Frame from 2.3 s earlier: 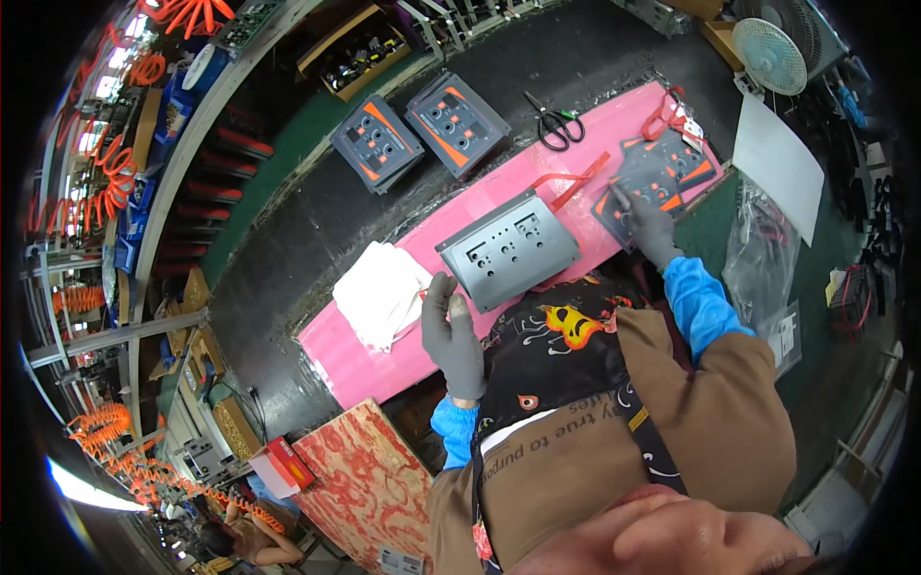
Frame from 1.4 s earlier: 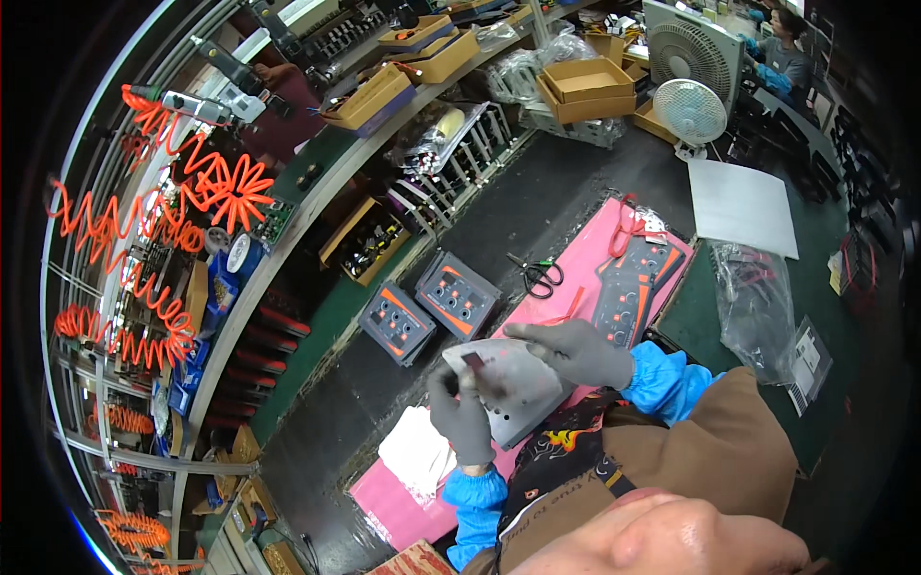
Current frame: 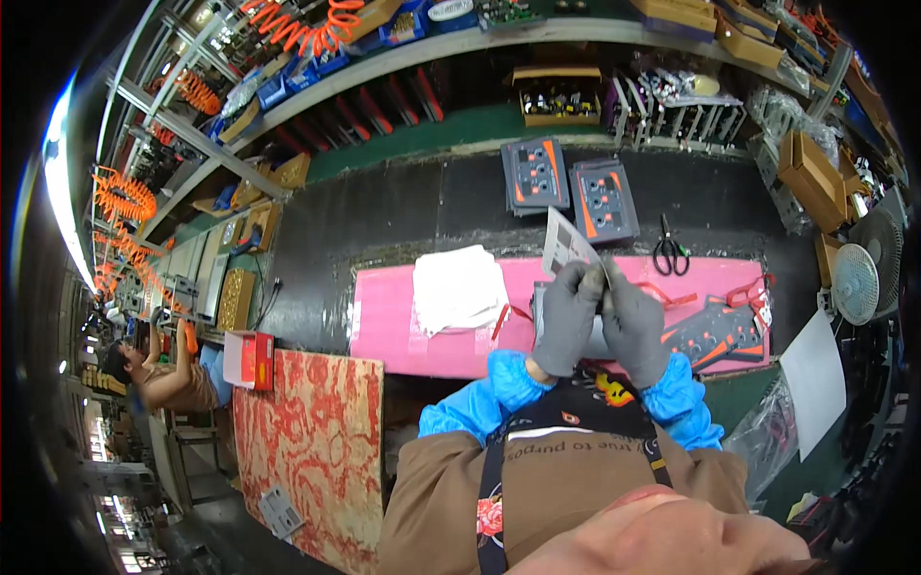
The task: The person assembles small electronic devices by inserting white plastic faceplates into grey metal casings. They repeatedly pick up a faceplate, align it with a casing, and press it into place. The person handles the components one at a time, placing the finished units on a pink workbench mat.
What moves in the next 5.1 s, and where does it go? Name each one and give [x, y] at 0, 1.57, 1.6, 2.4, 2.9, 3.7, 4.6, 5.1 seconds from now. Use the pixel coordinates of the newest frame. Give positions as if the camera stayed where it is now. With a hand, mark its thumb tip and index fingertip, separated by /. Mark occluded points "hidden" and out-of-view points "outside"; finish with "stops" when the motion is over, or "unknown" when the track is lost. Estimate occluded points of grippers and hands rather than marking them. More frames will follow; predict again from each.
grey and orange faceplate overlay: [574, 254] [582, 248] [582, 248] [579, 244] [570, 256] [598, 266] [612, 228] [616, 231]
white backing sheet: [570, 252] [579, 246] [579, 246] [572, 243] [549, 259] [531, 258] [455, 290] [455, 290]
left hand: [598, 271]/[599, 281] [600, 278]/[605, 283] [600, 278]/[605, 283] [605, 276]/[600, 279] [602, 275]/[592, 282] [473, 266]/[491, 255] [512, 208]/[488, 204] [614, 237]/[604, 233]
right hand: [606, 295]/[608, 256] [610, 303]/[611, 258] [610, 303]/[612, 258] [605, 291]/[612, 253] [598, 302]/[602, 267] [666, 262]/[649, 256] [677, 261]/[657, 249] [603, 283]/[622, 253]

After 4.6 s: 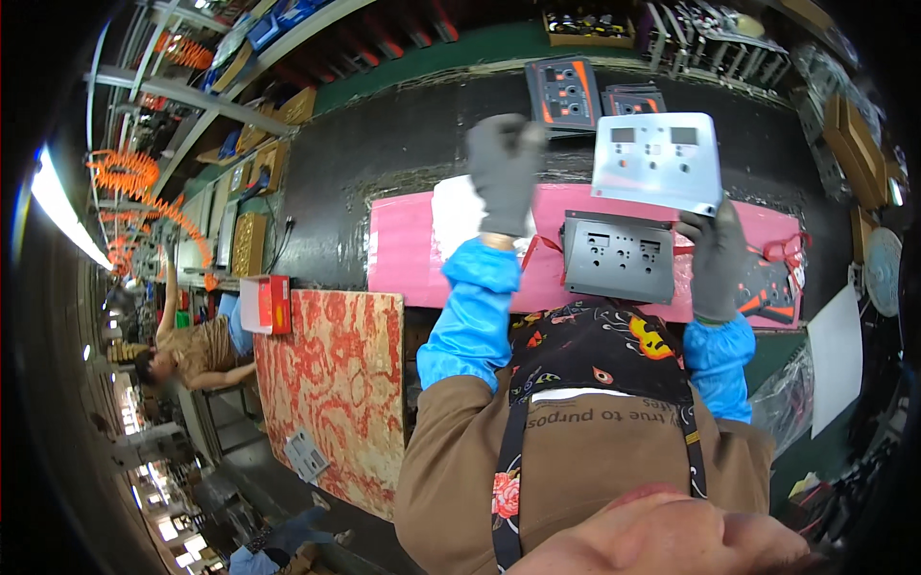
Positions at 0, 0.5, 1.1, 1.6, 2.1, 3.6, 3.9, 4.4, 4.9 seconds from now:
grey and orange faceplate overlay: [656, 161] [656, 166] [632, 243] [621, 267] stops
left hand: [544, 131]/[516, 125] [662, 172]/[650, 166] [576, 238]/[576, 242] [571, 256]/[566, 262] [570, 260]/[566, 265] [569, 262]/[565, 266] [568, 262]/[564, 265] [578, 260]/[555, 260] [570, 231]/[558, 216]
right hand: [727, 208]/[705, 190] [647, 222]/[669, 190] [693, 259]/[688, 261] [673, 280]/[676, 285] [672, 280]/[676, 287] [669, 284]/[674, 289] [671, 281]/[676, 288] [673, 282]/[679, 279] [627, 302]/[621, 257]

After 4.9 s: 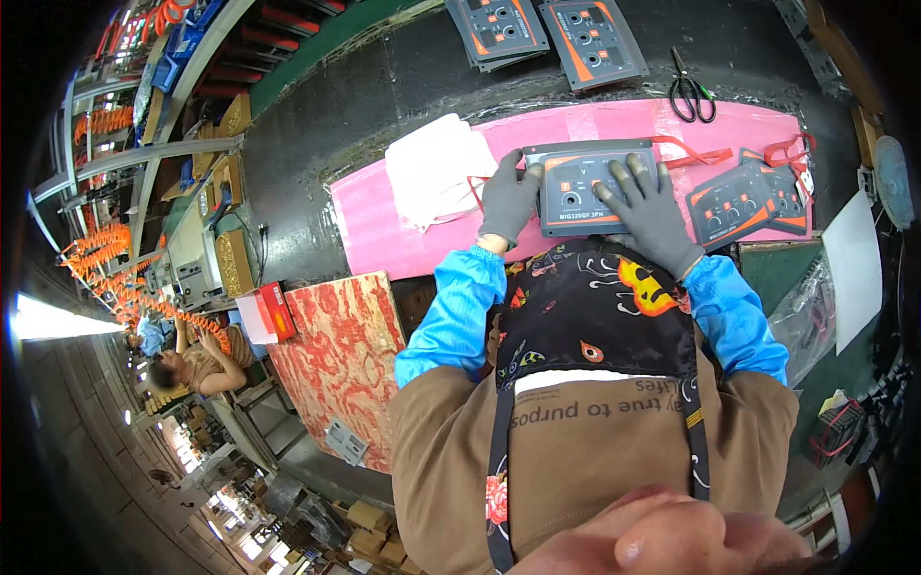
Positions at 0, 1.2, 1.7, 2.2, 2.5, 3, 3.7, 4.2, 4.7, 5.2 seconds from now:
grey and orange faceplate overlay: [597, 191] [596, 39] stops
grey metal casing panel: [593, 187] [596, 39] stops
grey and orange faceplate overlay: [731, 206] [731, 206] [740, 208] [739, 191] [731, 198] [759, 237] [629, 135] [610, 124] [599, 124] [607, 119]
white backing sheet: hidden hidden hidden hidden hidden [702, 221] [592, 117] [581, 115] stops
left hand: [536, 167]/[521, 153] [562, 171]/[558, 147] [543, 172]/[514, 148] [549, 167]/[523, 134] [553, 171]/[532, 138] [697, 175]/[680, 135] [635, 162]/[627, 149] [618, 159]/[610, 157] [619, 155]/[616, 157] [623, 156]/[620, 160]
right hand: [617, 234]/[600, 186] [642, 151]/[629, 127] [704, 251]/[714, 219] [706, 226]/[707, 208] [691, 218]/[688, 212] [741, 222]/[745, 192] [657, 175]/[643, 115] [625, 185]/[624, 123] [622, 178]/[621, 123] [627, 175]/[628, 121]

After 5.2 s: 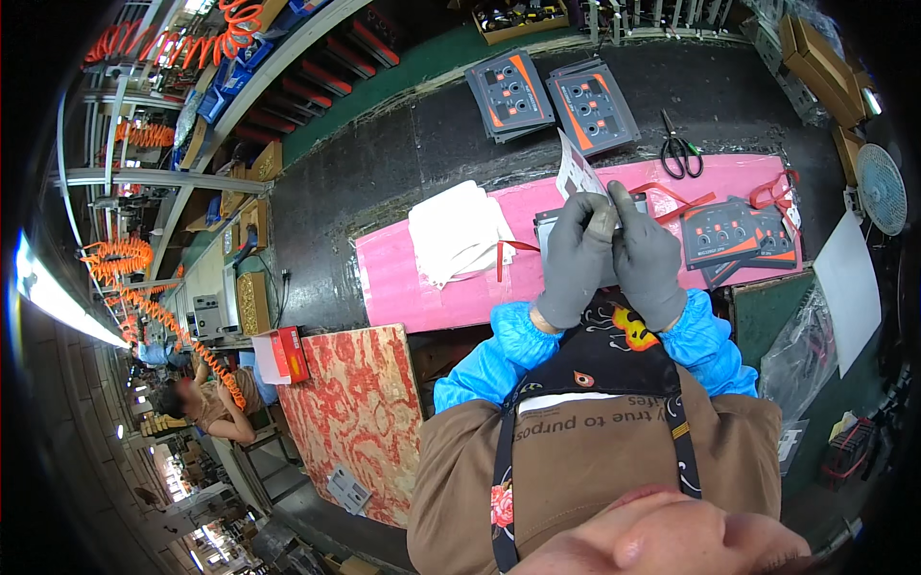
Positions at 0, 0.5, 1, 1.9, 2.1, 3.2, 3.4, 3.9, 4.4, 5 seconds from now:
grey and orange faceplate overlay: [584, 178] [572, 201] [604, 172] [551, 166] [570, 175] [593, 247] stops
white backing sheet: [578, 177] [542, 208] [517, 186] [457, 228] stops
left hand: [610, 211]/[609, 215] [600, 211]/[590, 215] [458, 206]/[462, 211] [583, 148]/[569, 155] [576, 170]/[568, 174] [546, 254]/[544, 262] stops
right hand: [618, 229]/[616, 181] [614, 230]/[592, 201] [681, 171]/[664, 174] [605, 207]/[615, 191] [590, 252]/[585, 224] [649, 248]/[658, 252] stops

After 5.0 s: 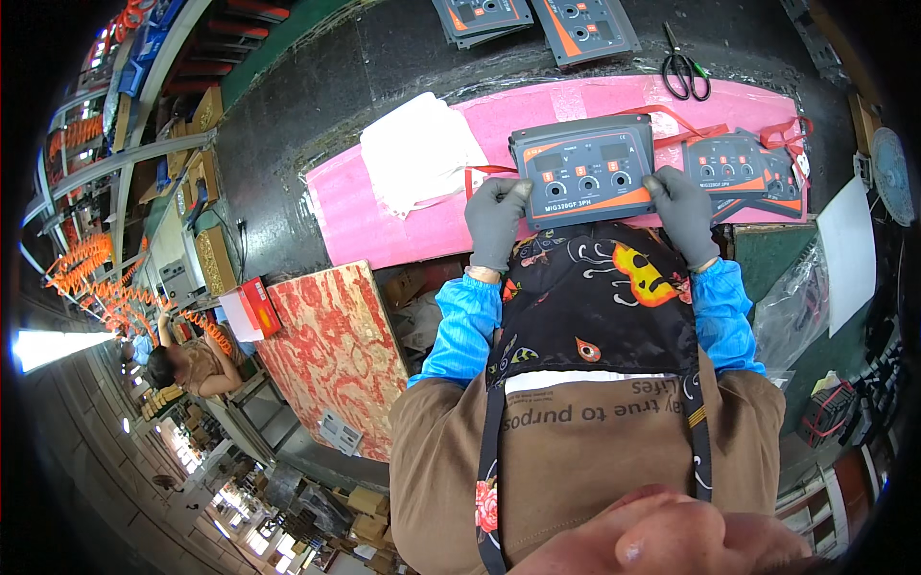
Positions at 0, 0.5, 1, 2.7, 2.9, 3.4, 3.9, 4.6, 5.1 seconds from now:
grey and orange faceplate overlay: [587, 178] [587, 178] [587, 177] [604, 168] [626, 101] [582, 12] [557, 8] outside outside
grey metal casing panel: [583, 167] [583, 167] [583, 167] [600, 154] [626, 95] [586, 12] [564, 7] outside outside
grey and orange faceplate overlay: [725, 165] [725, 165] [725, 165] [725, 165] [725, 165] [725, 165] [725, 165] [729, 160] [867, 177]
left hand: [528, 184]/[523, 189] [527, 182]/[524, 190] [527, 182]/[521, 192] [555, 104]/[565, 66] [448, 106]/[426, 75] [538, 133]/[537, 115] [560, 48]/[573, 51] [611, 72]/[614, 66] [705, 150]/[698, 94]
right hand: [649, 180]/[657, 183] [649, 179]/[657, 183] [648, 179]/[658, 182] [647, 121]/[632, 96] [685, 77]/[668, 74] [623, 29]/[622, 29] [748, 101]/[758, 92] [676, 163]/[690, 143] [831, 209]/[854, 191]

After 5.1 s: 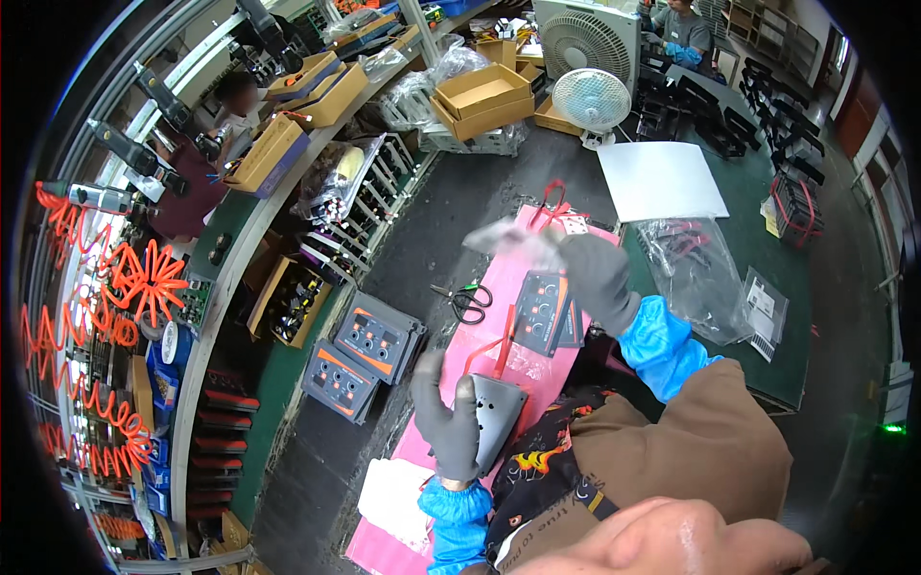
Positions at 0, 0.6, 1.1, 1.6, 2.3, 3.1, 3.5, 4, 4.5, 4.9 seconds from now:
grey and orange faceplate overlay: [515, 241] [460, 383] [440, 398] [403, 419] [409, 420] [398, 422] [400, 437] [388, 444] [421, 369] [376, 433]
white backing sheet: [515, 241] [456, 387] [442, 400] [422, 410] [423, 412] [416, 411] [416, 434] [411, 431] [388, 476] [395, 495]
left hand: [465, 378]/[437, 357] [417, 394]/[407, 393] [469, 408]/[473, 401] [453, 411]/[467, 408] [453, 422]/[463, 401] [454, 416]/[461, 409] [450, 413]/[450, 419] [378, 470]/[398, 457] [388, 500]/[394, 506] [366, 504]/[358, 517]
right hand: [563, 260]/[547, 234] [493, 378]/[466, 360] [484, 409]/[452, 393] [479, 413]/[442, 391] [478, 415]/[445, 393] [473, 414]/[442, 393] [470, 419]/[442, 397] [464, 341]/[458, 359] [501, 281]/[492, 286] [482, 315]/[471, 319]

